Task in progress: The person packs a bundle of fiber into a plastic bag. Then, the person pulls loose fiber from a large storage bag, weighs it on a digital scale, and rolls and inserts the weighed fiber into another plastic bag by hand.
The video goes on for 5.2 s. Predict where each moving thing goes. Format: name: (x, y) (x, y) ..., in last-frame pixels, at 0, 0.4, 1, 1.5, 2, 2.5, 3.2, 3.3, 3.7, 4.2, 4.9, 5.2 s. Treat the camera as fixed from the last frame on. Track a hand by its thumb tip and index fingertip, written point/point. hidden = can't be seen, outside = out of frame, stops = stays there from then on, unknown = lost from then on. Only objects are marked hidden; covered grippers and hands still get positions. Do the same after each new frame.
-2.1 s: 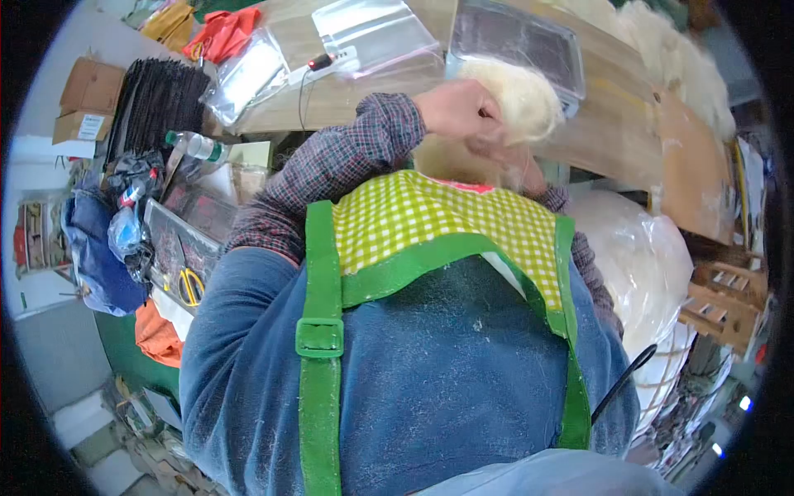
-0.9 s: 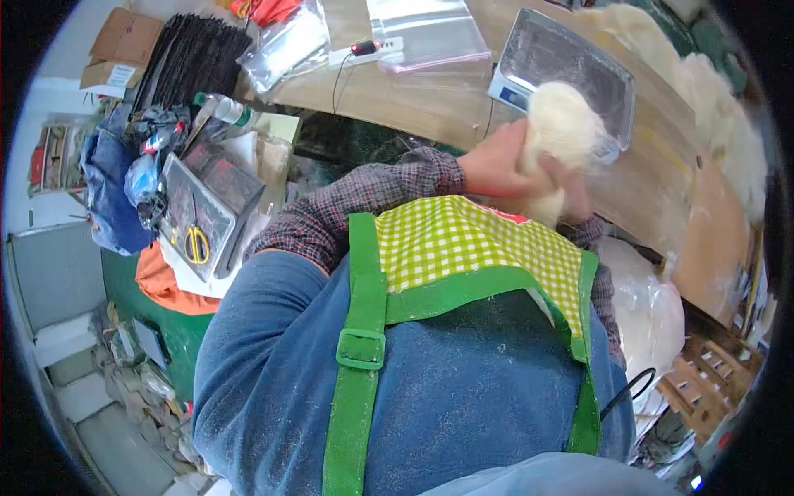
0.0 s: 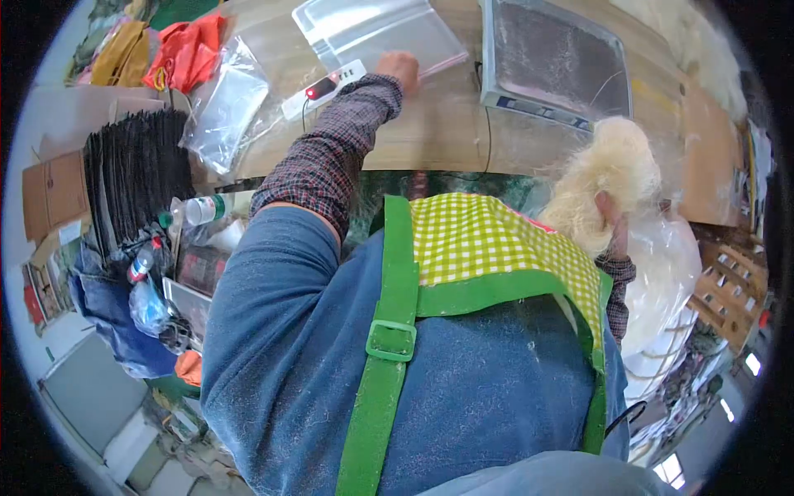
rolled cream fiber bundle: (602, 184) (586, 175) (593, 177) (547, 171) (455, 160) (449, 152) (456, 147) (454, 149) (460, 152) (494, 200) (479, 221) (461, 218)
clear plastic bag: (387, 32) (383, 38) (385, 34) (429, 86) (442, 94) (442, 88) (430, 91) (428, 95) (437, 117) (489, 169) (488, 219) (466, 212)
left hand: (410, 74)/(406, 70) (402, 68)/(402, 66) (383, 45)/(382, 42) (419, 94)/(418, 87) (427, 107)/(420, 98) (421, 110)/(424, 94) (448, 122)/(445, 110) (447, 132)/(447, 120) (445, 150)/(448, 137) (445, 196)/(445, 187) (457, 223)/(457, 194) (426, 217)/(430, 188)
right hand: (600, 196)/(595, 182) (588, 185)/(589, 168) (583, 209)/(588, 187) (550, 216)/(552, 166) (468, 195)/(466, 147) (457, 178)/(456, 137) (447, 167)/(454, 148) (445, 167)/(455, 150) (453, 178)/(462, 138) (487, 204)/(486, 167) (511, 238)/(508, 208) (523, 223)/(529, 187)

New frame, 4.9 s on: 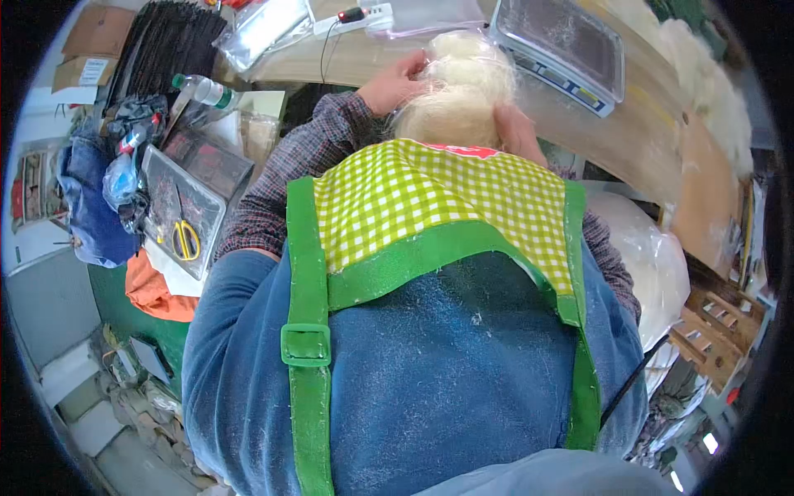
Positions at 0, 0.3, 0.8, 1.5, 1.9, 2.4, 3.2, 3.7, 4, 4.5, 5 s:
rolled cream fiber bundle: (459, 93) (442, 84) (437, 90) (446, 37) (432, 57) (411, 44) (423, 48) (417, 51) (430, 55) (433, 61) (419, 34)
clear plastic bag: (464, 64) (446, 55) (437, 78) (443, 37) (430, 62) (408, 48) (415, 55) (415, 61) (428, 62) (435, 69) (423, 45)
left hand: (437, 84)/(442, 65) (410, 77)/(420, 63) (383, 114)/(393, 95) (420, 36)/(412, 29) (419, 57)/(413, 54) (386, 49)/(391, 53) (381, 68)/(378, 74) (383, 59)/(381, 67) (395, 86)/(384, 93) (412, 86)/(407, 64) (416, 62)/(414, 51)
right hand: (490, 117)/(489, 90) (500, 89)/(507, 64) (477, 120)/(480, 108) (519, 56)/(514, 32) (443, 61)/(416, 38) (421, 43)/(406, 33) (399, 77)/(404, 78) (386, 80)/(380, 82) (395, 94)/(390, 96) (426, 98)/(427, 94) (425, 80)/(424, 65)

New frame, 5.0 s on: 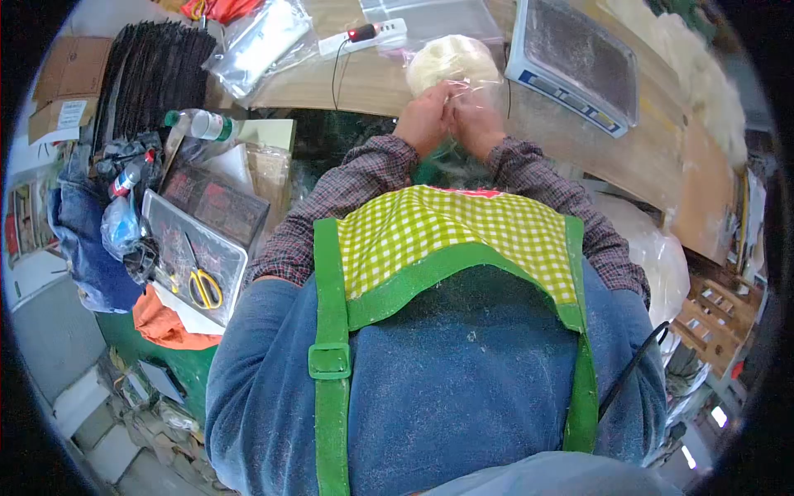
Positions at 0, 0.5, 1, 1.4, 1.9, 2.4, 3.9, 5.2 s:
rolled cream fiber bundle: (452, 67) (435, 65) (447, 85) (462, 105) (454, 97) (442, 85) (458, 59) (453, 66)
clear plastic bag: (457, 79) (446, 79) (451, 94) (465, 124) (454, 110) (445, 103) (452, 79) (449, 79)
left hand: (454, 104)/(451, 91) (464, 122)/(455, 115) (460, 130)/(452, 120) (453, 146)/(438, 127) (431, 150)/(423, 151) (407, 146)/(396, 151) (408, 89)/(394, 81) (495, 121)/(494, 115)
right hand: (456, 115)/(453, 98) (433, 106)/(422, 80) (483, 172)/(478, 153) (517, 139)/(514, 139) (513, 143)/(512, 141) (502, 129)/(502, 130) (498, 111)/(496, 112) (496, 123)/(487, 121)

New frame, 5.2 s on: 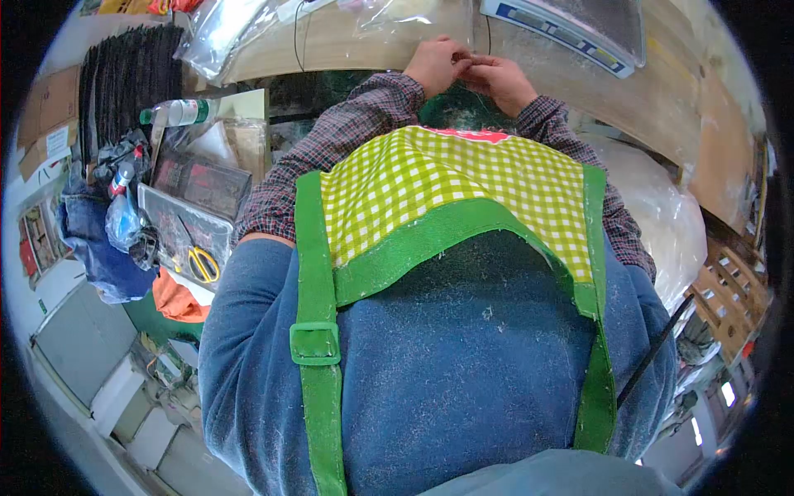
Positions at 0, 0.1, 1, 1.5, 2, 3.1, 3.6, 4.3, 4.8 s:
rolled cream fiber bundle: (407, 7) (407, 8) (415, 4) (421, 8) (427, 2) (427, 2) outside (421, 65) (428, 68)
clear plastic bag: (412, 22) (412, 21) (418, 22) (432, 26) (436, 20) (436, 20) (437, 23) (432, 61) (432, 74)
thin adhesive backing strip: hidden hidden (315, 108) (357, 102) (337, 112) hidden hidden hidden hidden
left hand: (466, 61)/(466, 54) (465, 61)/(463, 54) (270, 151)/(272, 152) (317, 126)/(310, 114) (334, 191)/(321, 169) (379, 54)/(394, 49) (377, 45)/(384, 42) (358, 35)/(375, 43) (377, 46)/(386, 54)
right hand: (469, 63)/(460, 62) (471, 56)/(461, 58) (494, 33)/(485, 37) (500, 36)/(492, 42) (499, 39)/(492, 46) (534, 61)/(526, 40) (510, 48)/(493, 34) (505, 41)/(494, 50) (491, 77)/(483, 90)

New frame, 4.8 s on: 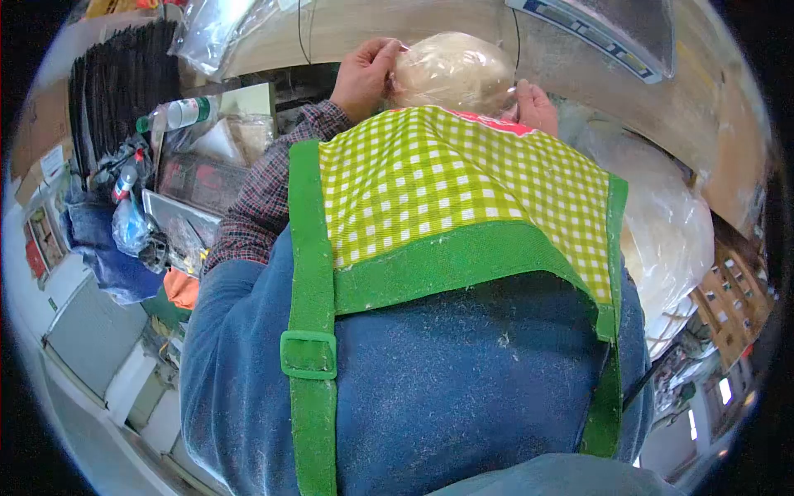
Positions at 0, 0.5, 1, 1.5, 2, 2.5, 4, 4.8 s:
rolled cream fiber bundle: (453, 74) (460, 82) (459, 85) (431, 39) (530, 121) (476, 56) hidden hidden
clear plastic bag: (454, 74) (457, 82) (454, 86) (430, 39) (516, 93) (465, 43) hidden hidden
left hand: (394, 46)/(405, 53) (402, 70)/(402, 79) (411, 80)/(428, 93) (378, 52)/(392, 46) (450, 135)/(460, 109) (406, 66)/(418, 54) (316, 110)/(332, 101) (485, 115)/(480, 114)
right hand: (519, 84)/(509, 95) (497, 116)/(503, 105) (494, 109)/(485, 113) (558, 61)/(563, 50) (563, 152)/(548, 100) (573, 74)/(553, 42) unknown

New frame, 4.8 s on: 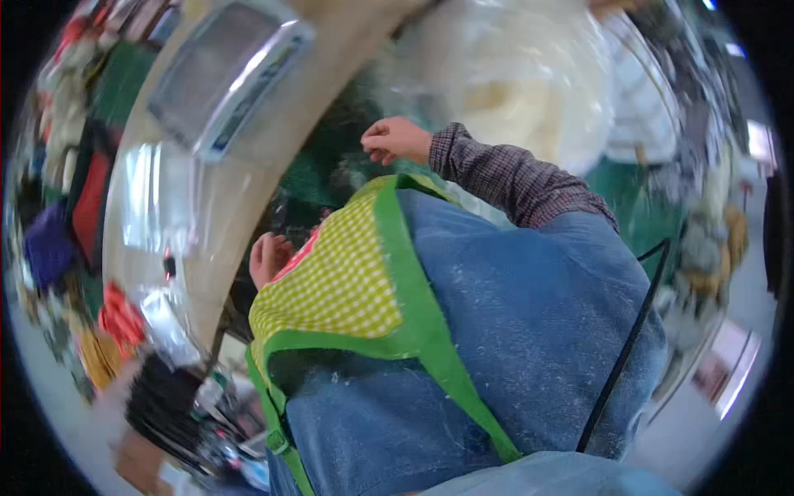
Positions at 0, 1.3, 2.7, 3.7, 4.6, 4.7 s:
loose cream fiber clump: hidden (513, 115) (505, 106) (493, 104) (499, 123) (509, 113)
left hand: (272, 236)/(276, 235) (378, 227)/(378, 234) (530, 89)/(538, 80) (508, 118)/(513, 108) (498, 129)/(502, 118) (513, 135)/(523, 113)
right hand: (365, 142)/(365, 145) (505, 111)/(522, 108) (545, 99)/(544, 95) (514, 81)/(516, 65) (513, 115)/(504, 87) (528, 106)/(520, 81)

